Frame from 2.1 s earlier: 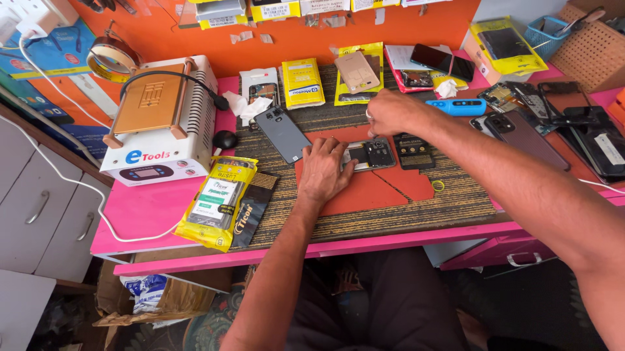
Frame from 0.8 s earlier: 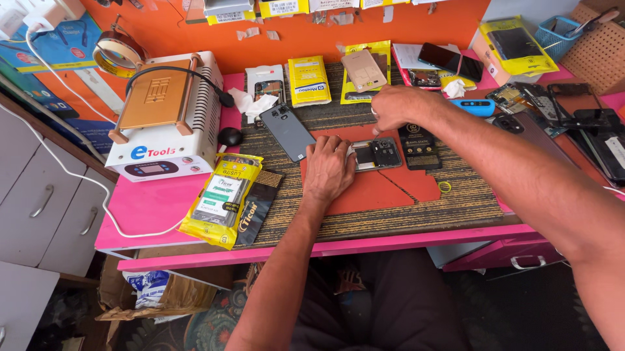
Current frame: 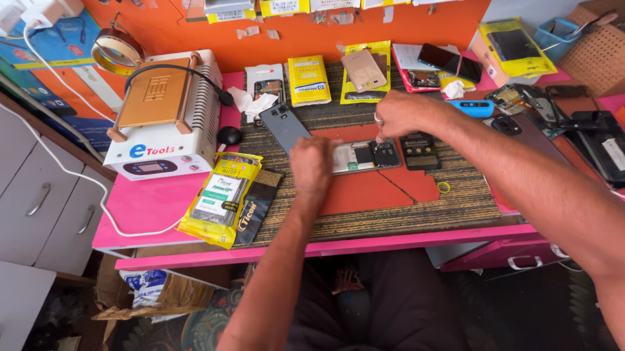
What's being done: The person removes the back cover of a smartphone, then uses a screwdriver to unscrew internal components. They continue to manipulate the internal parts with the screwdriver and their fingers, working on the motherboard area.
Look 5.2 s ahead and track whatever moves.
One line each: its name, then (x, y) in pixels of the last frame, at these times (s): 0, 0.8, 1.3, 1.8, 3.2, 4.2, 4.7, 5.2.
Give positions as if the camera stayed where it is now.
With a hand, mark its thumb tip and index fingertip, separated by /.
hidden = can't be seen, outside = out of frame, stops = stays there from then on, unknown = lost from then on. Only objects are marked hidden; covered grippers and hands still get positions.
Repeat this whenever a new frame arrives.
metal tweezers: hidden hidden hidden hidden (383, 157) (397, 146) (408, 141) (405, 138)
left hand: (336, 142)/(334, 145) (337, 143)/(337, 140) (370, 158)/(369, 152) (367, 157)/(371, 153) (373, 162)/(377, 156) (372, 169)/(376, 165) (371, 176)/(376, 162) (368, 165)/(371, 159)
right hand: (380, 142)/(389, 130) (371, 141)/(391, 132) (380, 143)/(388, 133) (394, 150)/(399, 140) (386, 157)/(385, 150) (402, 154)/(399, 141) (408, 151)/(411, 138) (410, 143)/(401, 140)

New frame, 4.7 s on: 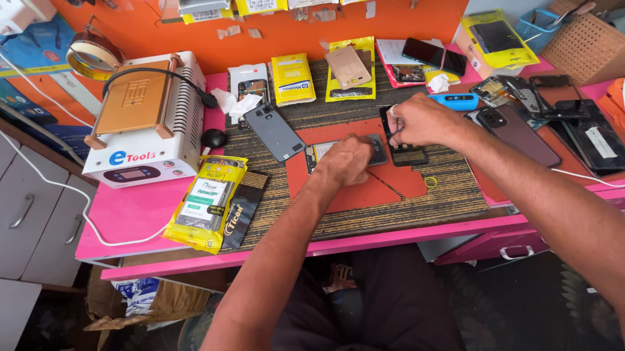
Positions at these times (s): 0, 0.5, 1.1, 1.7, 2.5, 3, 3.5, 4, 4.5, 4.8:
opened smartphone with exposed internals: (346, 154) (351, 151) (352, 151) (353, 150) (350, 150) (352, 153) (361, 154) stops
metal tweezers: (394, 134) (391, 131) hidden hidden (378, 125) (336, 149) (336, 145) (329, 147) stops
left hand: (359, 170)/(364, 156) (355, 160)/(358, 153) (353, 154)/(353, 149) (354, 155)/(353, 150) (323, 141)/(324, 134) (304, 157)/(307, 154) (336, 177)/(313, 134) (335, 179)/(315, 134) (327, 169)/(323, 142) (323, 168)/(323, 150)
right hand: (395, 144)/(398, 130) (397, 136)/(388, 132) (381, 136)/(393, 126) (375, 146)/(397, 123) (379, 134)/(380, 130) (339, 143)/(344, 136) (338, 143)/(344, 136) (337, 146)/(336, 141) (334, 147)/(330, 138) (337, 148)/(331, 138)

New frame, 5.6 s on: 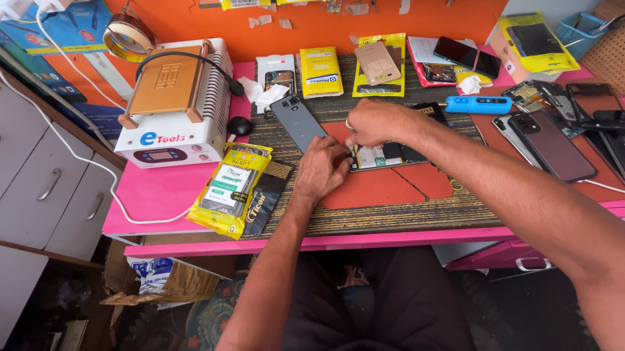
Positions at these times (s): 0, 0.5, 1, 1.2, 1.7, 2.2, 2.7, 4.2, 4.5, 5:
metal tweezers: (354, 150) (355, 145) (385, 131) (387, 134) (391, 138) hidden hidden hidden hidden hidden
small screwdriver with red cap: hidden hidden hidden hidden hidden (409, 126) (362, 119) (355, 118) (354, 115) (344, 119)
left hand: (348, 163)/(345, 152) (348, 162)/(347, 152) (354, 157)/(351, 150) (357, 158)/(353, 150) (339, 138)/(330, 128) (327, 137)/(329, 135) (339, 148)/(345, 138) (339, 151)/(346, 140) (339, 150)/(346, 141) (337, 147)/(339, 141)
right hand: (355, 146)/(365, 140) (364, 145)/(362, 137) (392, 130)/(393, 131) (388, 133)/(393, 132) (389, 137)/(393, 135) (405, 128)/(428, 110) (359, 122)/(373, 96) (352, 126)/(360, 100) (349, 127)/(358, 96) (336, 129)/(343, 100)

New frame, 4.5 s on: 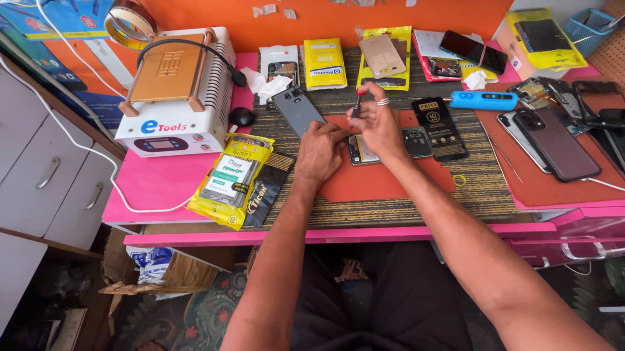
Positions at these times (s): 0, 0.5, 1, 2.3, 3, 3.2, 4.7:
small screwdriver with red cap: (356, 108) (347, 112) (352, 106) (354, 111) (371, 112) (370, 113) (360, 106)
right hand: (351, 121)/(361, 90) (337, 123)/(346, 93) (347, 117)/(354, 89) (355, 115)/(365, 89) (366, 118)/(382, 96) (367, 120)/(382, 96) (354, 119)/(363, 91)

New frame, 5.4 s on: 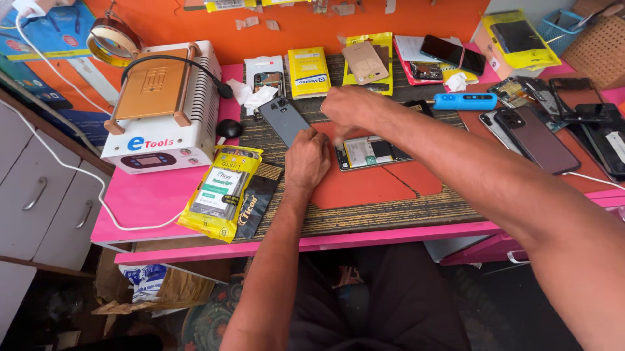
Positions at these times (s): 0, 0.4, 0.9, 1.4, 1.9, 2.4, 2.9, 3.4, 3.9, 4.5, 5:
metal tweezers: hidden hidden hidden hidden hidden (366, 125) (371, 127) (373, 128) (369, 129) (348, 142) hidden
left hand: (324, 143)/(324, 141) (324, 144)/(324, 143) (325, 145)/(326, 143) (328, 144)/(327, 142) (334, 148)/(336, 141) (344, 147)/(342, 138) (344, 145)/(339, 139) (344, 137)/(334, 135) (328, 141)/(330, 139) (330, 146)/(329, 142) (325, 141)/(326, 139)
right hand: (341, 131)/(345, 120) (341, 132)/(351, 119) (353, 128)/(358, 121) (344, 130)/(350, 119) (352, 119)/(358, 112) (366, 127)/(371, 124) (368, 127)/(373, 125) (368, 128)/(373, 126) (367, 132)/(365, 125) (349, 139)/(355, 133) (338, 153)/(349, 136)

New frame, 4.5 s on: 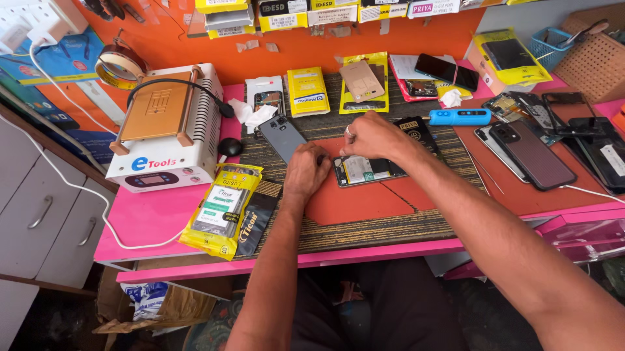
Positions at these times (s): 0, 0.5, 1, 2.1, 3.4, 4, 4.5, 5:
left hand: (327, 159)/(326, 156) (322, 155)/(323, 153) (317, 154)/(321, 150) (332, 175)/(333, 169) (321, 163)/(323, 161) (321, 162)/(322, 158) (324, 160)/(320, 158) (329, 163)/(321, 163)
right hand: (345, 153)/(351, 147) (335, 166)/(345, 150) (344, 156)/(345, 149) (350, 153)/(354, 141) (342, 167)/(349, 152) (345, 160)/(342, 160) (338, 166)/(337, 160) (333, 171)/(348, 153)

